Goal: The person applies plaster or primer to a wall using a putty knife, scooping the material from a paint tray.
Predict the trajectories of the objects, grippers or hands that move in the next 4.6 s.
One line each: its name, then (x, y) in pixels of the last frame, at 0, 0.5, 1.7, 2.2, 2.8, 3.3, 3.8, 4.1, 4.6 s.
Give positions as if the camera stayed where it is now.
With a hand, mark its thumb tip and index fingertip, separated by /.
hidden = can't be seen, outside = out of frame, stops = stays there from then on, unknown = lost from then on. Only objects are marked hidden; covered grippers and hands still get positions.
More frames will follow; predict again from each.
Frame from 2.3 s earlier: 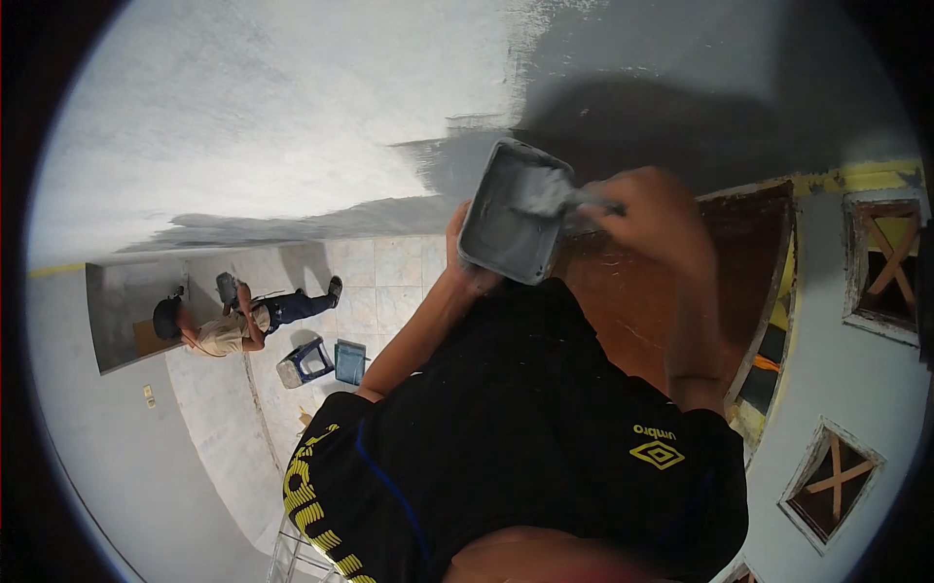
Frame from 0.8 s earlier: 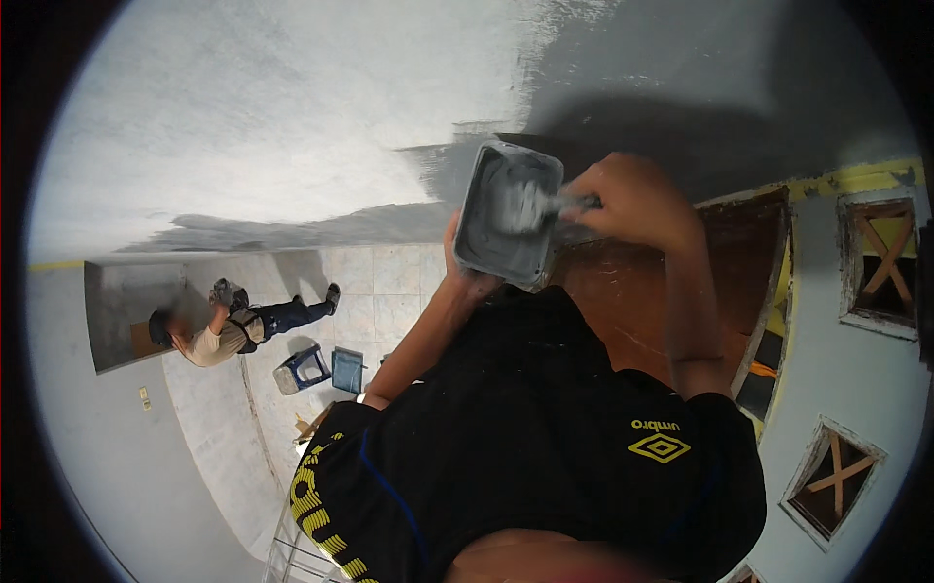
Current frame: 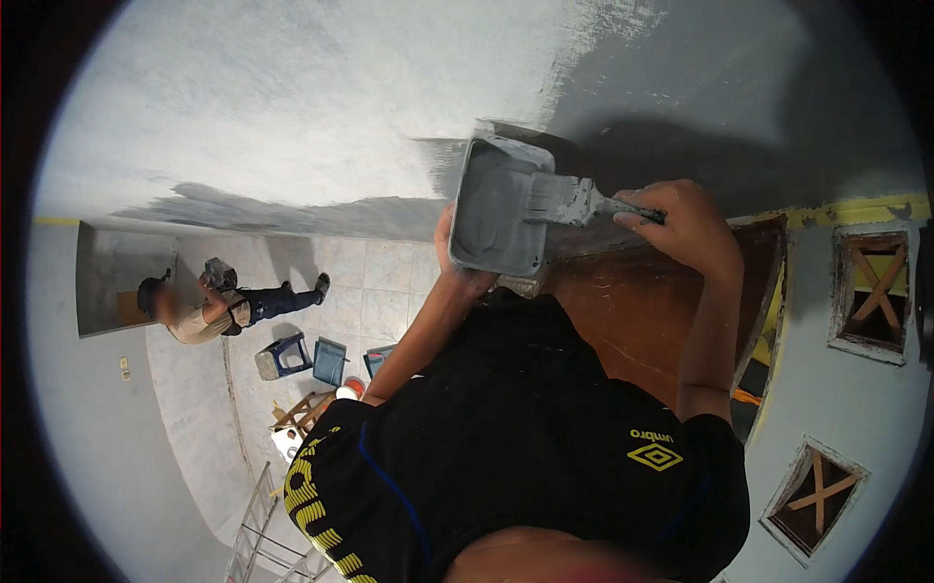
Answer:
small gray rectangular paint tub: (501, 206) (493, 212) (470, 211) (457, 207) (419, 227) (440, 222) (464, 218) (477, 210) (487, 208)
paint-covered flat brush: (591, 203) (597, 213) (560, 226) (583, 214) (547, 213) (579, 211) (656, 162) (738, 81) hidden
left hand: (456, 202)/(490, 184) (445, 208)/(484, 190) (420, 215)/(453, 194) (408, 215)/(440, 190) (382, 240)/(407, 216) (396, 232)/(425, 212) (420, 214)/(458, 195) (429, 202)/(471, 184) (444, 198)/(490, 179)
right hand: (623, 221)/(622, 200) (634, 233)/(632, 213) (592, 218)/(607, 241) (608, 212)/(625, 234) (550, 242)/(544, 249) (577, 241)/(566, 243) (668, 212)/(662, 201) (785, 126)/(783, 94) unknown

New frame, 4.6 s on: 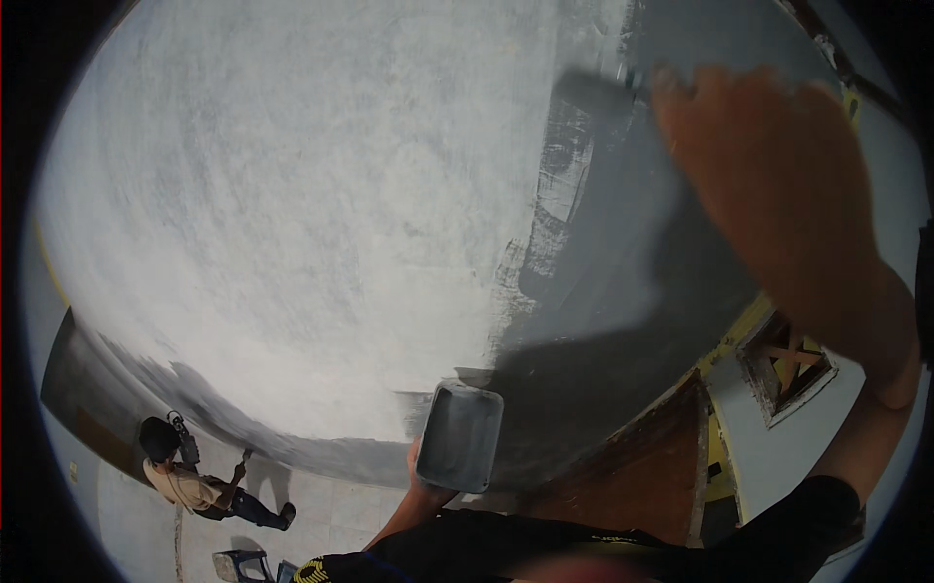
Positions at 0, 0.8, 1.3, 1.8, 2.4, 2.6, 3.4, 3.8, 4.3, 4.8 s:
small gray rectangular paint tub: (460, 436) (496, 421) (537, 387) (595, 351) (612, 350) (605, 353) (606, 376) (605, 376) (608, 388) (619, 396)
paint-covered flat brush: (628, 87) (612, 218) (656, 129) (690, 43) (691, 2) outside (656, 81) (637, 127) (614, 178) hidden
left hand: (428, 429)/(460, 415) (458, 409)/(495, 397) (496, 374)/(540, 366) (561, 332)/(606, 334) (578, 333)/(620, 332) (575, 336)/(617, 334) (575, 358)/(611, 354) (577, 355)/(614, 352) (578, 362)/(617, 364) (578, 372)/(620, 376)
right hand: (681, 162)/(669, 145) (676, 238)/(672, 223) (756, 17)/(772, 33) (783, 87)/(786, 94) (776, 36)/(789, 43) (769, 18)/(780, 25) (735, 104)/(712, 89) outside (713, 172)/(697, 162) unknown

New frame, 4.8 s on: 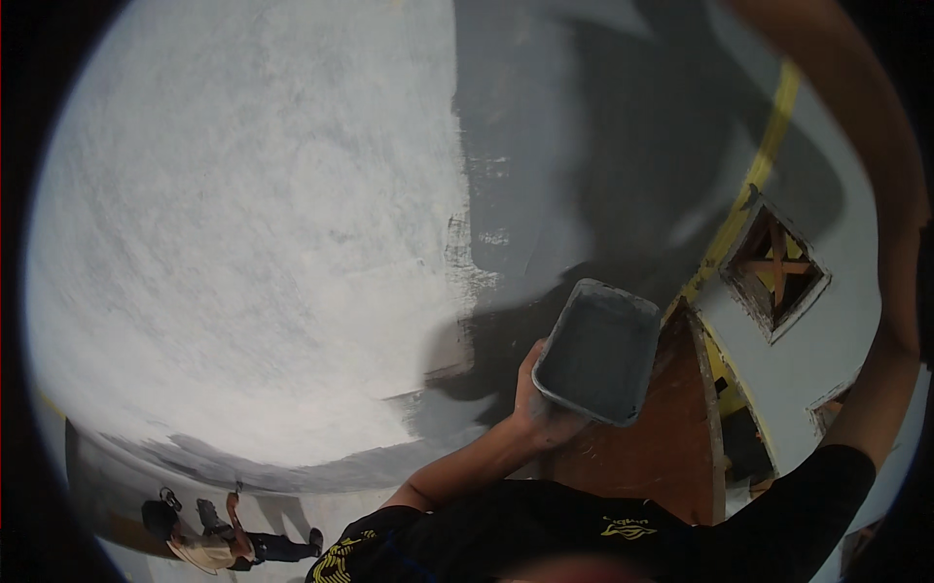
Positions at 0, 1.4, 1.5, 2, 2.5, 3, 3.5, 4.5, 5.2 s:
small gray rectangular paint tub: (598, 351) (527, 418) (519, 423) (504, 422) (502, 426) (503, 425) (520, 429) (478, 442) (461, 457)
paint-covered flat brush: hidden (496, 310) (496, 326) (551, 133) (501, 342) (637, 65) (516, 327) (501, 425) (479, 450)
left hand: (548, 338)/(592, 330) (489, 408)/(527, 396) (484, 412)/(520, 399) (465, 418)/(500, 403) (465, 422)/(497, 404) (461, 421)/(498, 404) (482, 420)/(519, 406) (445, 444)/(469, 425) (426, 467)/(445, 448)

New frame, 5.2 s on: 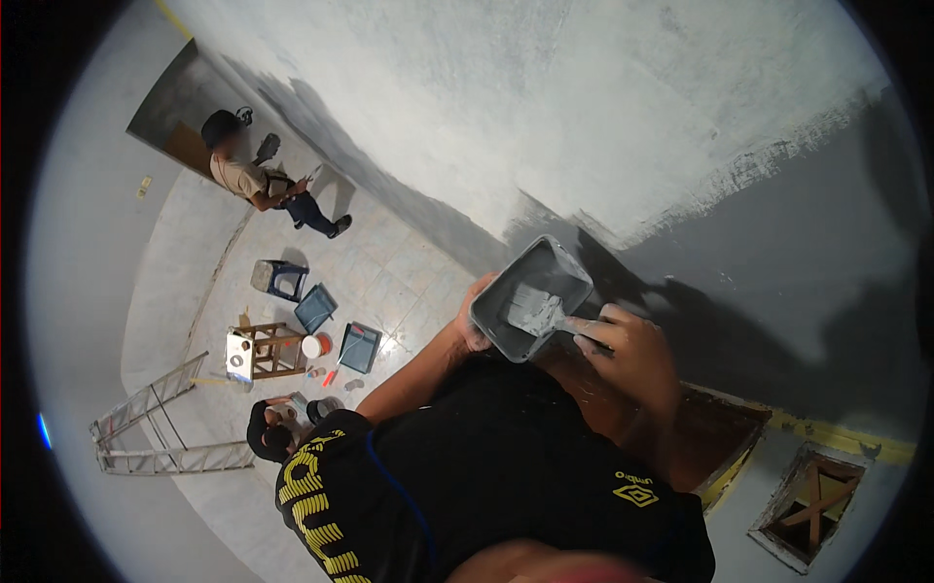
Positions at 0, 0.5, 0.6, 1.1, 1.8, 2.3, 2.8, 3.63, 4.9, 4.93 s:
small gray rectangular paint tub: (531, 297) (512, 291) (510, 289) (498, 277) (482, 273) (478, 275) (459, 273) hidden (451, 278) (450, 278)
paint-covered flat brush: (556, 318) (538, 325) (535, 327) (553, 316) (585, 311) (547, 320) (550, 317) (582, 290) (577, 264) (571, 266)
left hand: (499, 273)/(529, 277) (472, 274)/(505, 273) (468, 273)/(501, 271) (459, 266)/(493, 256) (448, 268)/(479, 254) (436, 272)/(469, 256) (425, 275)/(451, 257) unknown
right hand: (581, 342)/(571, 322) (567, 344)/(569, 329) (560, 346)/(561, 340) (573, 339)/(572, 337) (604, 333)/(600, 336) (570, 340)/(572, 319) (571, 340)/(567, 331) (570, 295)/(567, 322) (573, 263)/(559, 290) (567, 267)/(555, 293)

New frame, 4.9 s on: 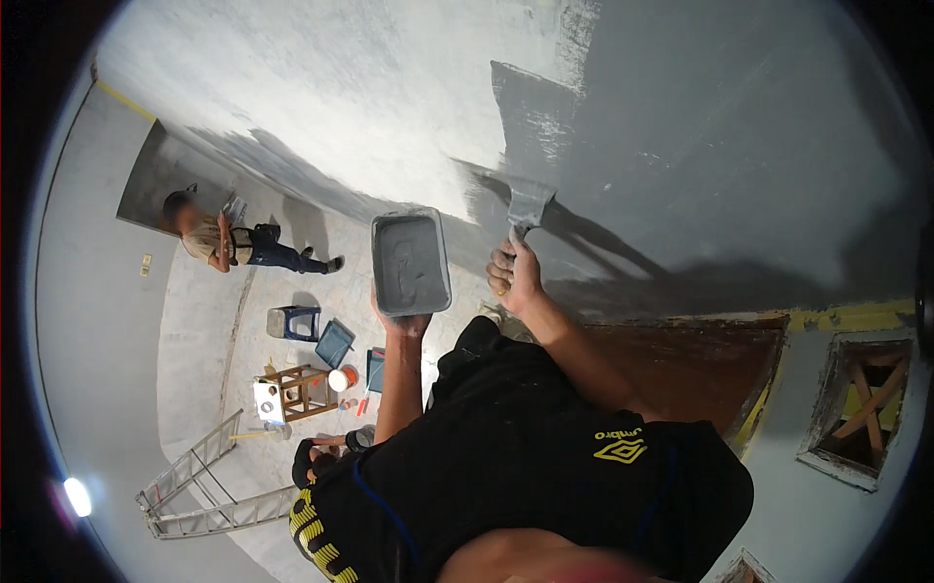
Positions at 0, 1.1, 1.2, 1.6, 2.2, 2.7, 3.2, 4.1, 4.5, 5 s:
small gray rectangular paint tub: (412, 262) (409, 256) (408, 256) (407, 255) (407, 259) (405, 253) (406, 254) (410, 248) (418, 244) (416, 235)
paint-covered flat brush: (521, 219) (519, 83) (522, 77) outside (522, 176) (527, 21) (515, 18) outside (530, 24) (539, 176)
right hand: (518, 221)/(512, 249) (511, 90)/(505, 148) (514, 82)/(508, 142) outside/(512, 48) (516, 182)/(510, 218) (519, 20)/(498, 86) (497, 37)/(488, 96) outside/(480, 30) (518, 39)/(510, 96) (538, 179)/(537, 218)

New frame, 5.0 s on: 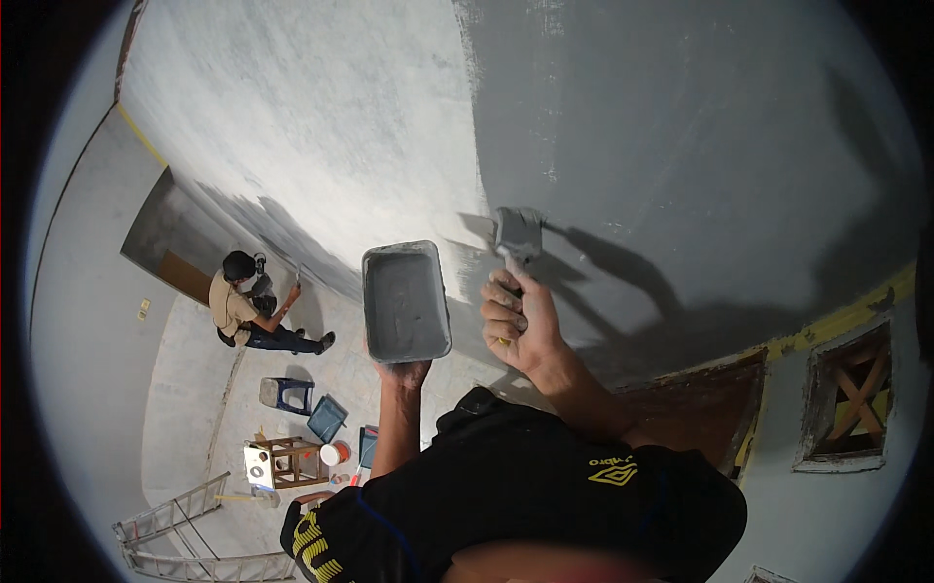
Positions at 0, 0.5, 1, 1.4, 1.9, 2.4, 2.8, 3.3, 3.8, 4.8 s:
small gray rectangular paint tub: (410, 306) (408, 298) (413, 292) (407, 296) (407, 289) (407, 295) (406, 300) (400, 310) (413, 307) (458, 327)
paint-covered flat brush: (515, 249) (504, 13) (513, 177) (514, 253) (490, 27) (511, 70) (522, 94) (523, 274) (531, 279) (502, 312)
right hand: (515, 251)/(515, 285) (500, 7)/(491, 69) (507, 196)/(503, 239) (519, 249)/(518, 279) (476, 23)/(459, 66) unknown

